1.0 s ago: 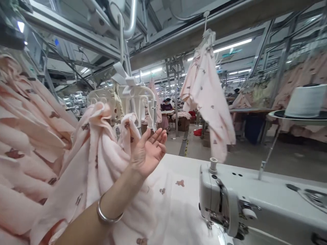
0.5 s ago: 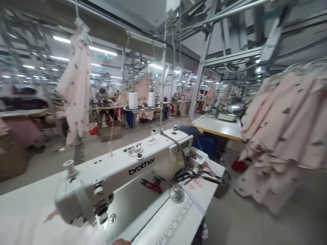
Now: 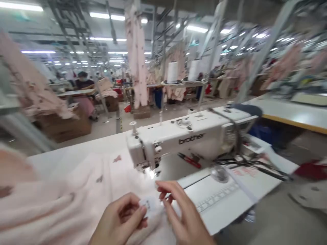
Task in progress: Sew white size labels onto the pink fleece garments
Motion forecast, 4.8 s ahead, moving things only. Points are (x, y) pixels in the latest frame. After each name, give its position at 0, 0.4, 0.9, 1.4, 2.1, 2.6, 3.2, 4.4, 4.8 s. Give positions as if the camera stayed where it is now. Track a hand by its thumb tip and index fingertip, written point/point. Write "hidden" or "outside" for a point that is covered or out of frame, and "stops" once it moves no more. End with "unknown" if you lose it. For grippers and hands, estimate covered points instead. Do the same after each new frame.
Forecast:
pink fleece garment with bear print: (72, 201) (72, 201) (30, 234) (36, 227) (50, 222) (50, 221) (47, 223) (43, 218) (44, 215)
white size label: (149, 206) (149, 209) (139, 202) (149, 190) (148, 190) (147, 188) (147, 187) (145, 181) (143, 179)
left hand: (150, 208)/(141, 220) (150, 209)/(145, 211) (140, 197)/(137, 204) (148, 187)/(146, 192) (145, 188)/(144, 192) (143, 195)/(146, 187) (144, 212)/(149, 193) (141, 205)/(146, 189) (138, 201)/(144, 185)
right hand: (162, 200)/(153, 187) (150, 203)/(154, 213) (161, 205)/(158, 204) (158, 202)/(155, 190) (156, 203)/(152, 190) (157, 201)/(153, 189) (157, 201)/(152, 188) (165, 181)/(151, 178) (161, 190)/(146, 182)

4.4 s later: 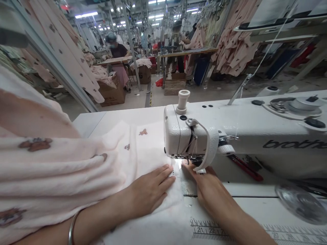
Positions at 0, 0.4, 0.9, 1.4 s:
white size label: (175, 170) (173, 167) (172, 164) (172, 163)
left hand: (167, 193)/(175, 179) (164, 188)/(173, 174) (164, 184)/(173, 172) (164, 180)/(172, 169)
right hand: (201, 180)/(182, 168) (194, 187)/(176, 170) (194, 186)/(175, 169) (193, 184)/(177, 168)

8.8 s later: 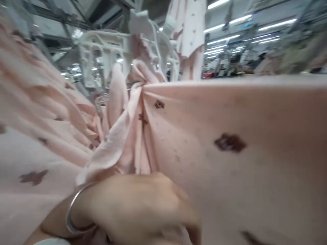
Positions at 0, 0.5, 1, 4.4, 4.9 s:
pink fleece garment with bear print: (215, 157) (165, 154) (140, 153) (158, 144) (158, 144)
white size label: hidden hidden hidden (228, 191) (221, 192)

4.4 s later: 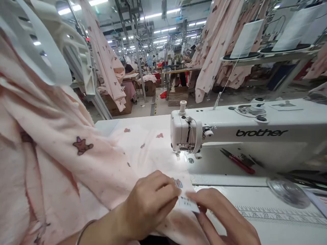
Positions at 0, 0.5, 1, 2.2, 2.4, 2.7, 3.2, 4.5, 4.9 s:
pink fleece garment with bear print: (100, 167) (100, 167) (100, 167) (117, 164) (119, 164) (120, 163) (119, 163) (115, 160) (114, 160)
white size label: (187, 201) (182, 200) (185, 197) (184, 169) (183, 169) (183, 169) (184, 170) (178, 160) (176, 161)
left hand: (171, 192)/(179, 194) (181, 196)/(174, 199) (182, 195)/(175, 197) (183, 166)/(179, 169) (182, 166)/(178, 170) (182, 166)/(178, 170) (179, 181)/(185, 171) (171, 177)/(180, 166) (171, 175)/(179, 164)

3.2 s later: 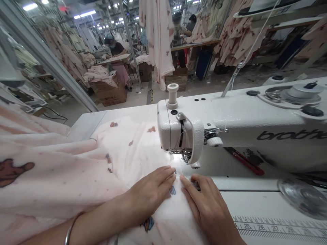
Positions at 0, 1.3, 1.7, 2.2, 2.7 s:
pink fleece garment with bear print: (92, 174) (89, 168) (88, 169) (89, 166) (88, 164)
white size label: (176, 174) (170, 161) (168, 161) (168, 160) (168, 155)
left hand: (169, 190)/(178, 177) (161, 182)/(172, 169) (161, 180)/(171, 166) (160, 177)/(170, 165) (161, 168)/(169, 157)

